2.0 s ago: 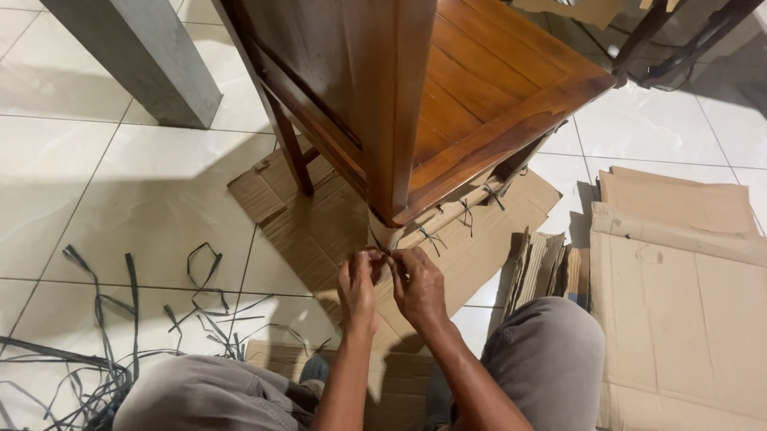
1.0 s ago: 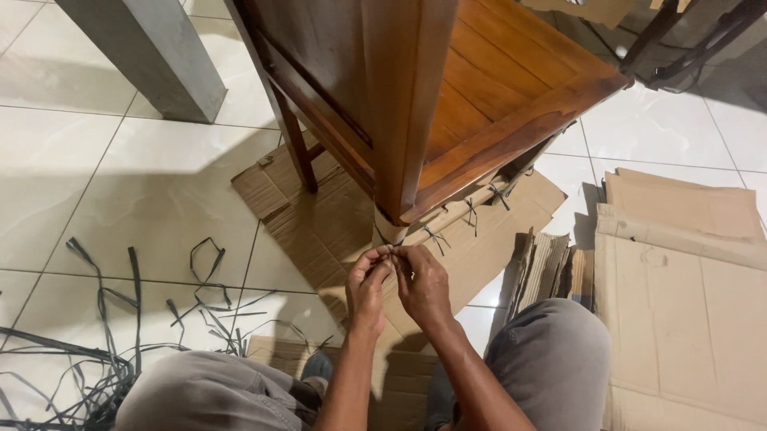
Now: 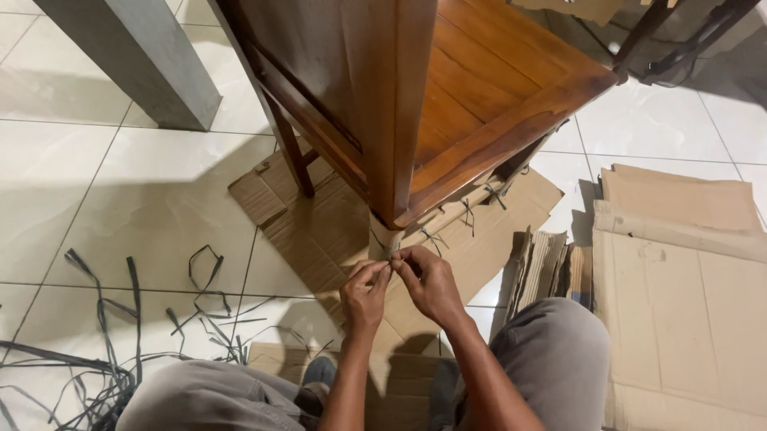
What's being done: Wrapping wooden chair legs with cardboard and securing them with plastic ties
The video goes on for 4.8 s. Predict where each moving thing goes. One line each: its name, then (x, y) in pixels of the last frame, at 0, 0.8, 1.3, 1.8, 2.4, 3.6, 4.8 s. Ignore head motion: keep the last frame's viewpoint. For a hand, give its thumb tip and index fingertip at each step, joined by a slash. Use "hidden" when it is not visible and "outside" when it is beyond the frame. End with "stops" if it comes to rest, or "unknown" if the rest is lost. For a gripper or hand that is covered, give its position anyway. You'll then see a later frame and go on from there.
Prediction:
left hand: (388, 268)/(391, 265) (374, 259)/(377, 265) (379, 259)/(388, 260) (377, 258)/(389, 262) (368, 254)/(366, 255) (392, 270)/(397, 264) (389, 270)/(391, 260)
right hand: (395, 265)/(394, 261) (408, 253)/(411, 255) (402, 267)/(395, 256) (405, 270)/(394, 267) (408, 254)/(397, 252) (390, 259)/(396, 257) (397, 262)/(394, 258)

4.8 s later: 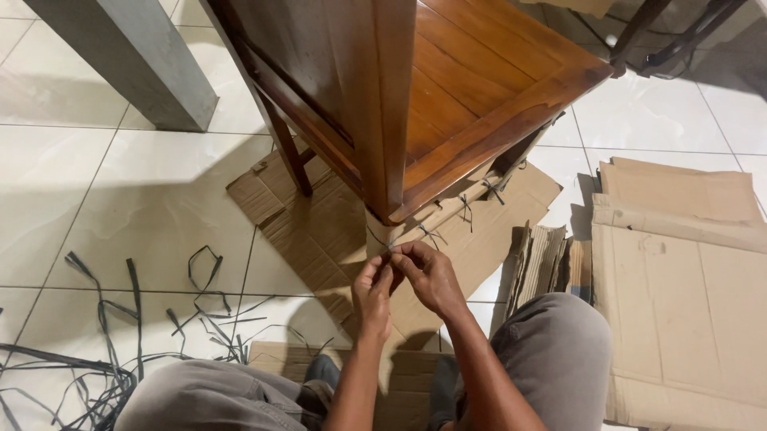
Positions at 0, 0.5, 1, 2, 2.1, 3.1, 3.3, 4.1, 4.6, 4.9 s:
left hand: (388, 267)/(390, 257) (388, 261)/(392, 257) (384, 263)/(385, 263) (385, 250)/(388, 255) (387, 251)/(389, 254) (386, 252)/(389, 254) (386, 251)/(389, 252) (379, 258)/(381, 255) stops

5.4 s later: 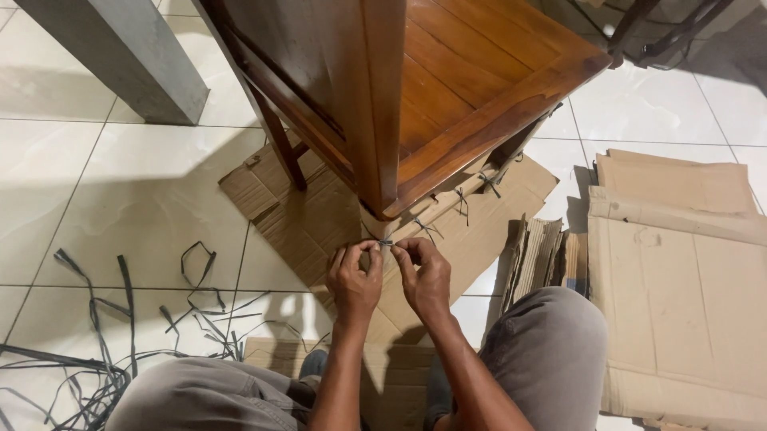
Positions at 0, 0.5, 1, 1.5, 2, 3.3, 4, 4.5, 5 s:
thin black plastic tie: hidden hidden hidden hidden hidden (345, 294) (352, 292) (353, 236) hidden
left hand: (372, 248)/(374, 245) (377, 245)/(369, 247) (390, 249)/(392, 248) (390, 247)/(393, 246) (366, 280)/(366, 278) (342, 298)/(340, 288) (383, 300)/(381, 293) (353, 235)/(359, 222) (367, 229)/(361, 221)
right hand: (395, 248)/(397, 247) (395, 255)/(399, 258) (392, 264)/(392, 265) (389, 270)/(387, 273) (377, 310)/(377, 309) (363, 302)/(362, 301) (420, 261)/(423, 254) (393, 239)/(394, 232) (392, 244)/(389, 239)

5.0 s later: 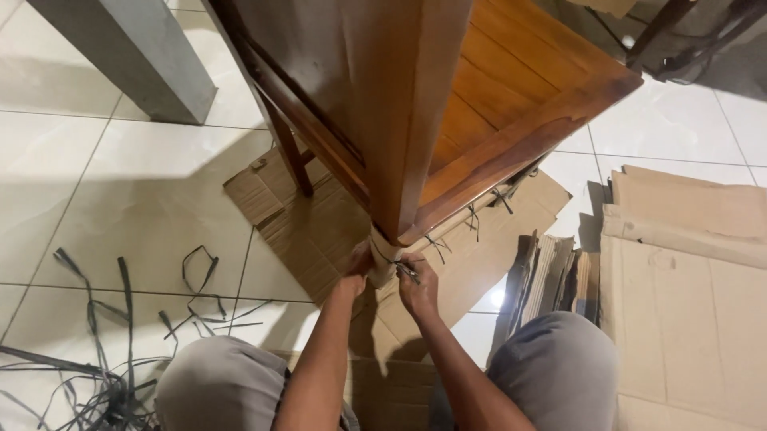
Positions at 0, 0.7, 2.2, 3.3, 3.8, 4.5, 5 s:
left hand: (376, 244)/(369, 235) (380, 233)/(384, 233) (378, 282)/(376, 283) (389, 290)/(388, 283) (382, 291)/(383, 289) stops
right hand: (402, 262)/(399, 257) (412, 250)/(410, 246) (400, 280)/(403, 278) (389, 308)/(388, 304) (383, 278)/(397, 273) (390, 275)/(402, 267) (386, 275)/(401, 267)

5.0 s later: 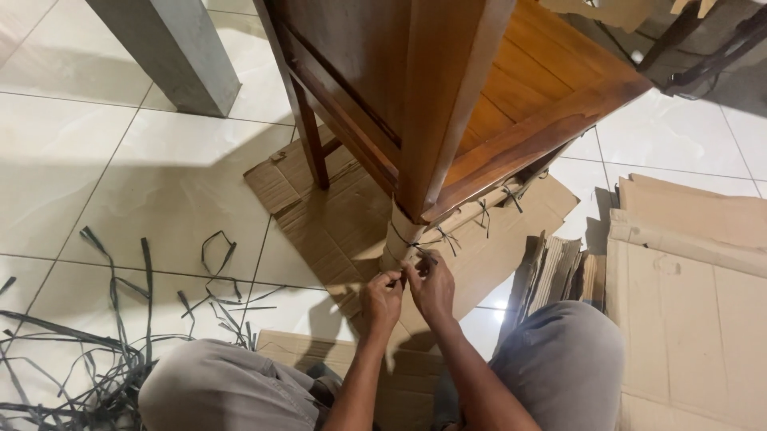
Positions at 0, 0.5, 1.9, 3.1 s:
left hand: (397, 282)/(401, 279) (395, 283)/(397, 274) (391, 266)/(392, 267) (379, 265)/(390, 271)
right hand: (402, 264)/(416, 257) (403, 265)/(404, 270) (400, 274)/(402, 275) (401, 282)/(398, 276)

